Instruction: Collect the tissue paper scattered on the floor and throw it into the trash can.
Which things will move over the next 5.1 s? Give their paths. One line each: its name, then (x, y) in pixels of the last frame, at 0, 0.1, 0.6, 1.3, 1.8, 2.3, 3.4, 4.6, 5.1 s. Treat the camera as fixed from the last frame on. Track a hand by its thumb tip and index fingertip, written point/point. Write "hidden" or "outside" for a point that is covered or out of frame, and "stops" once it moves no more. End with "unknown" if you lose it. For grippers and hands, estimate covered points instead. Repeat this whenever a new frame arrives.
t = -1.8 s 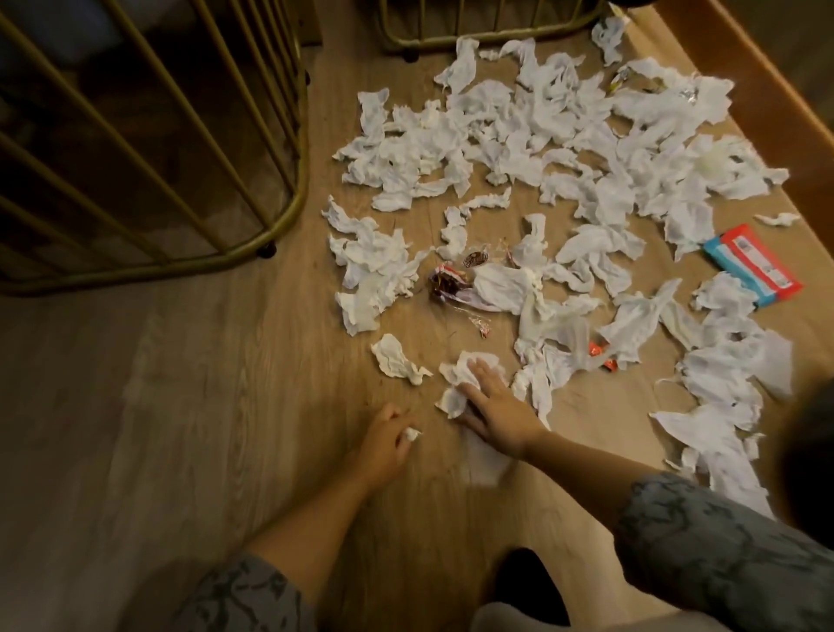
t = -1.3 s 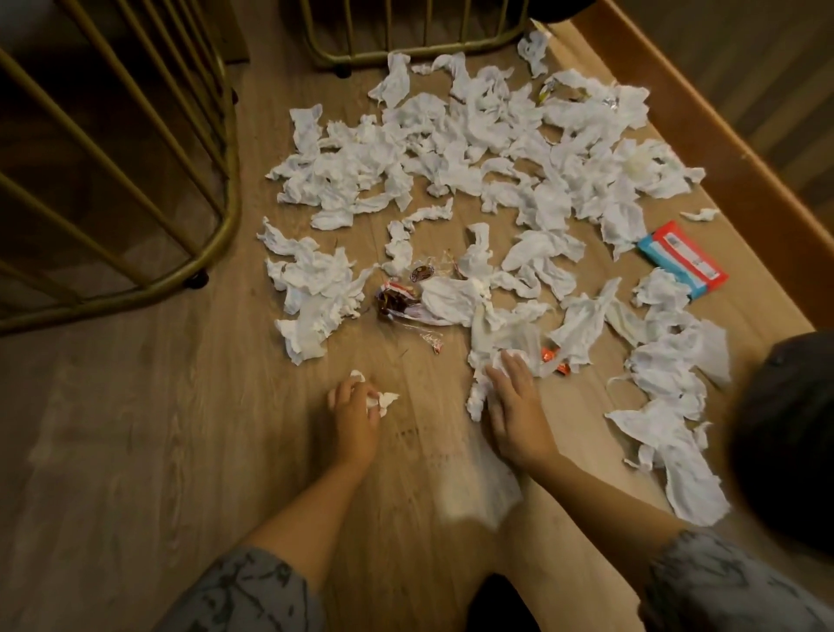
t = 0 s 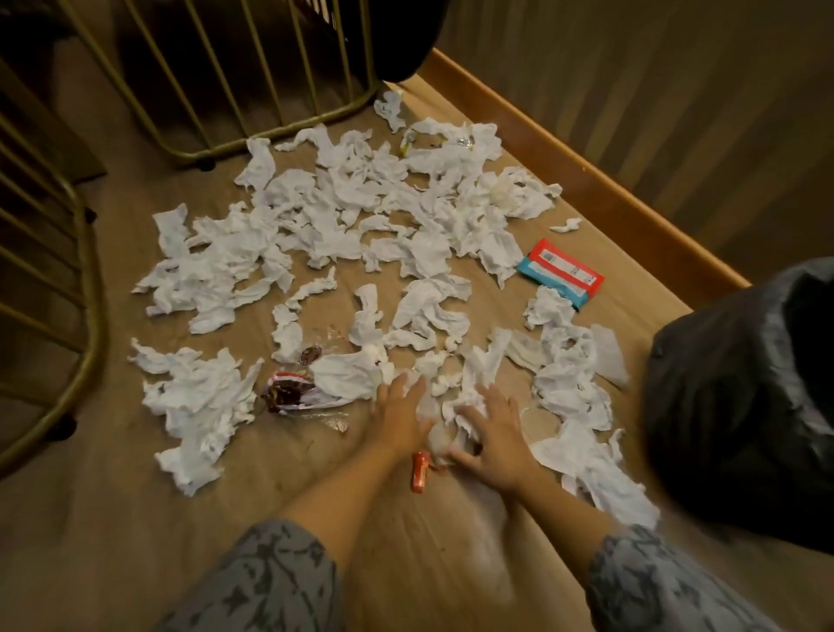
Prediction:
small crumpled white tissue wad: (410, 395) (412, 402) (399, 416) (395, 426) (434, 324) (692, 194) hidden hidden hidden
crumpled white tissue bunch: (469, 410) (481, 422) (485, 434) (454, 425) (499, 360) (794, 227) (813, 411) stops
crumpled white tissue bunch: (427, 310) (427, 310) (427, 310) (427, 310) (427, 310) (427, 310) (427, 310) (461, 328) (468, 382)
crumpled white tissue bunch: (582, 430) (582, 430) (582, 430) (582, 430) (582, 430) (582, 430) (582, 430) (566, 357) (535, 407)
left hand: (433, 416)/(422, 374) (436, 431)/(425, 399) (404, 435)/(411, 416) (390, 432)/(400, 417) (433, 339)/(444, 321) (738, 197)/(713, 184) (549, 340)/(552, 325) (475, 344)/(471, 319) (485, 396)/(463, 396)
right hand: (443, 446)/(453, 412) (461, 449)/(472, 440) (477, 444)/(483, 404) (444, 434)/(434, 400) (491, 391)/(490, 374) outside (603, 398)/(601, 379) (567, 354)/(555, 338) (506, 413)/(528, 413)

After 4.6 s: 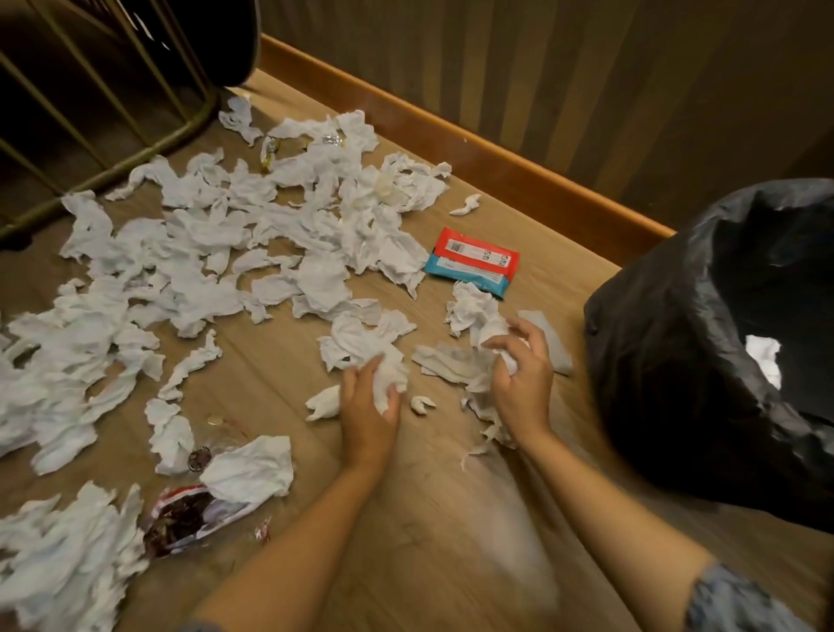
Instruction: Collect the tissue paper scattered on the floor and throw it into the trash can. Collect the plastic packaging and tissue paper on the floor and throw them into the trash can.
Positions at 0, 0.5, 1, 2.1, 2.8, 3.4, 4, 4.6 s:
crumpled white tissue bunch: (375, 365) (401, 424) (418, 449) (442, 478) (557, 242) outside hidden hidden
crumpled white tissue bunch: (499, 365) (482, 427) (507, 446) (493, 465) (643, 350) outside hidden hidden
crumpled white tissue bunch: (68, 560) (68, 560) (68, 560) (68, 560) hidden hidden hidden (42, 558)
clear and red plastic packaging with tissue: (218, 493) (218, 493) (218, 493) (218, 493) (218, 493) (218, 493) (218, 493) (191, 510)
left hand: (395, 381)/(382, 354) (424, 437)/(400, 443) (417, 446)/(429, 404) (438, 470)/(436, 457) (602, 190)/(551, 252) outside (456, 222)/(455, 226) (121, 553)/(77, 555)
right hand: (498, 361)/(481, 348) (453, 447)/(477, 437) (496, 451)/(486, 417) (493, 483)/(492, 468) (583, 332)/(600, 316) outside (495, 242)/(500, 261) (182, 531)/(214, 427)

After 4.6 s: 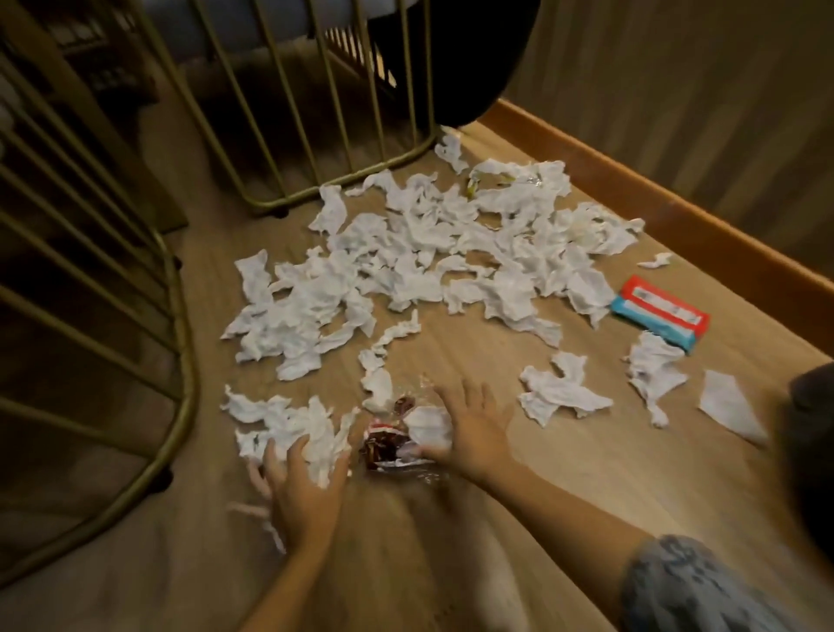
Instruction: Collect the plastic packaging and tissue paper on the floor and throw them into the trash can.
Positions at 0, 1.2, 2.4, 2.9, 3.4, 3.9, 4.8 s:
crumpled white tissue bunch: (297, 437) (322, 415) (381, 367) (650, 197) outside outside hidden
clear and red plastic packaging with tissue: (407, 440) (379, 382) (452, 353) (762, 200) outside outside outside
left hand: (347, 454)/(315, 444) (317, 431)/(316, 386) (386, 375)/(386, 348) (712, 168)/(638, 214) outside outside (578, 405)/(609, 378)
right hand: (407, 452)/(433, 382) (371, 390)/(365, 378) (437, 358)/(440, 348) (753, 185)/(759, 175) outside outside (659, 363)/(701, 356)

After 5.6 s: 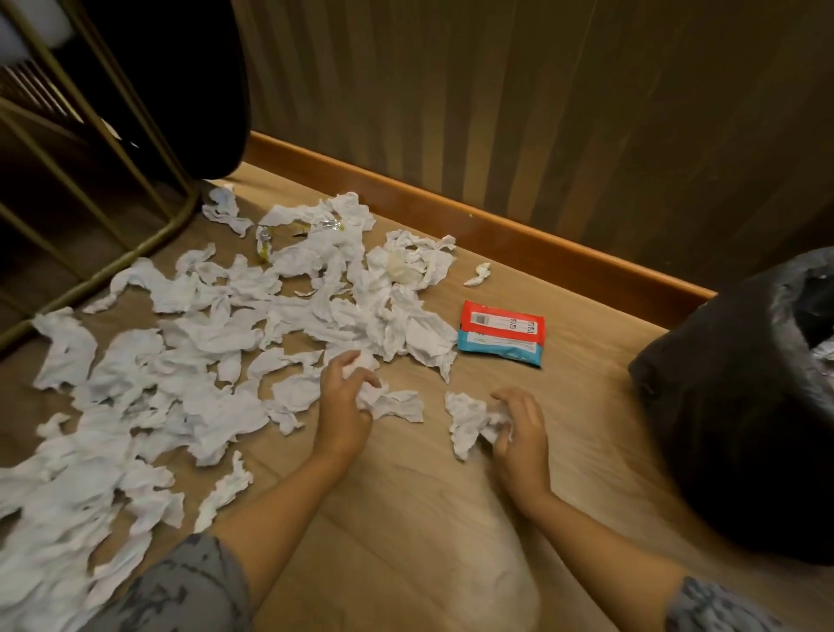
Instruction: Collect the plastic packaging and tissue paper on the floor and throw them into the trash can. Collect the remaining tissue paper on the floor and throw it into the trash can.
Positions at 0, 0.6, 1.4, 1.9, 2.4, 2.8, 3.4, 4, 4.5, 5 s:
crumpled white tissue bunch: (365, 388) (348, 419) (373, 455) (401, 348) (660, 188) outside outside hidden hidden hidden
crumpled white tissue bunch: (476, 421) (446, 406) (426, 399) (482, 373) outside outside outside hidden hidden hidden
large crumpled white tissue wad: (52, 528) (52, 528) (52, 528) (52, 528) (52, 528) (52, 528) (52, 528) (52, 528) (52, 528) (28, 582)
crumpled white tissue bunch: hidden hidden hidden hidden hidden hidden hidden hidden (98, 520) (92, 568)
left hand: (354, 410)/(376, 385) (345, 411)/(336, 404) (373, 461)/(371, 441) (430, 360)/(405, 348) (698, 163)/(696, 128) outside (776, 194)/(767, 199) (154, 376)/(152, 368) outside (50, 620)/outside
right hand: (500, 427)/(488, 397) (444, 412)/(434, 392) (432, 422)/(432, 413) (468, 354)/(480, 375) outside outside outside (227, 375)/(234, 379) (44, 595)/(131, 493) (38, 623)/(83, 549)

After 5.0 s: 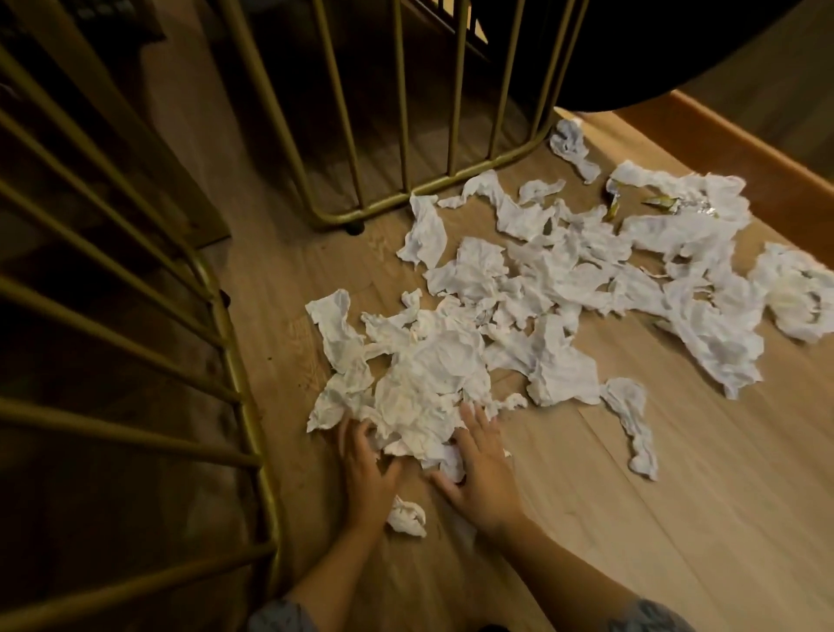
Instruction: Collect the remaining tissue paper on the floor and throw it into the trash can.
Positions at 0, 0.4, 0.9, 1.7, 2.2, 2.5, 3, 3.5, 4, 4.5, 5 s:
large crumpled white tissue wad: (397, 420) (406, 394) (388, 407) (410, 430) (451, 421) (530, 291) outside hidden hidden hidden hidden
crumpled white tissue bunch: (459, 443) (511, 401) (456, 375) (472, 417) (508, 407) (597, 300) outside hidden hidden hidden hidden
left hand: (402, 456)/(371, 418) (412, 391)/(392, 366) (373, 422)/(390, 379) (422, 440)/(414, 404) (450, 432)/(448, 399) (520, 296)/(529, 282) outside unknown
right hand: (423, 464)/(443, 420) (526, 413)/(533, 380) (476, 373)/(460, 341) (483, 434)/(477, 400) (495, 413)/(501, 398) (575, 303)/(571, 284) outside unknown

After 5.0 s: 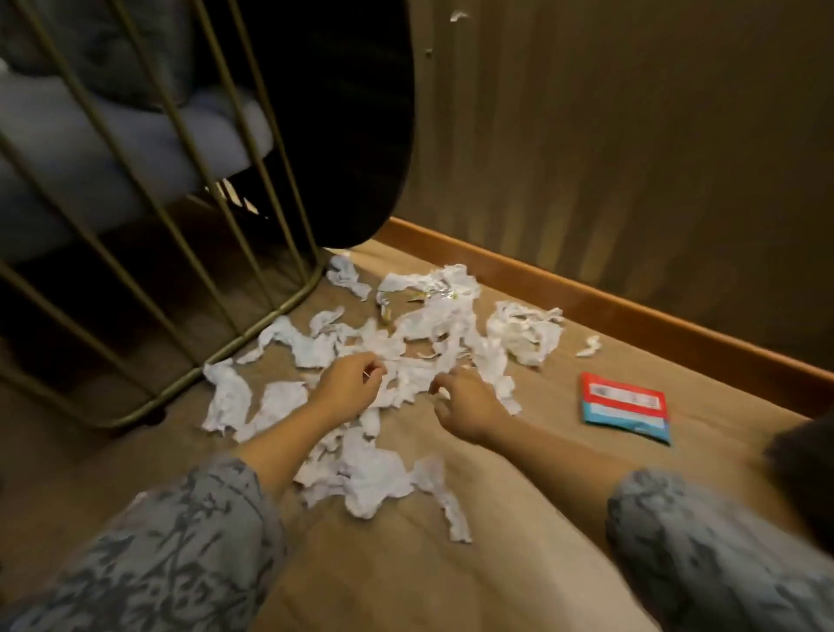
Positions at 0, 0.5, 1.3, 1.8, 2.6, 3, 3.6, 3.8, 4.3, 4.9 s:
crumpled white tissue bunch: hidden (166, 522) (252, 476) (251, 528) (281, 353) (408, 263) outside outside outside hidden
crumpled white tissue bunch: (369, 474) (380, 472) (354, 467) (344, 493) (342, 363) (513, 242) outside outside outside hidden
left hand: (380, 371)/(384, 376) (220, 478)/(181, 487) (249, 459)/(251, 451) (258, 520)/(261, 508) (312, 348)/(299, 363) (428, 266)/(429, 236) outside outside outside (422, 330)/(421, 336)
right hand: (438, 404)/(432, 392) (342, 462)/(395, 441) (351, 472)/(345, 450) (319, 499)/(340, 488) (326, 362)/(328, 356) (500, 249)/(495, 224) outside outside outside (529, 331)/(534, 341)

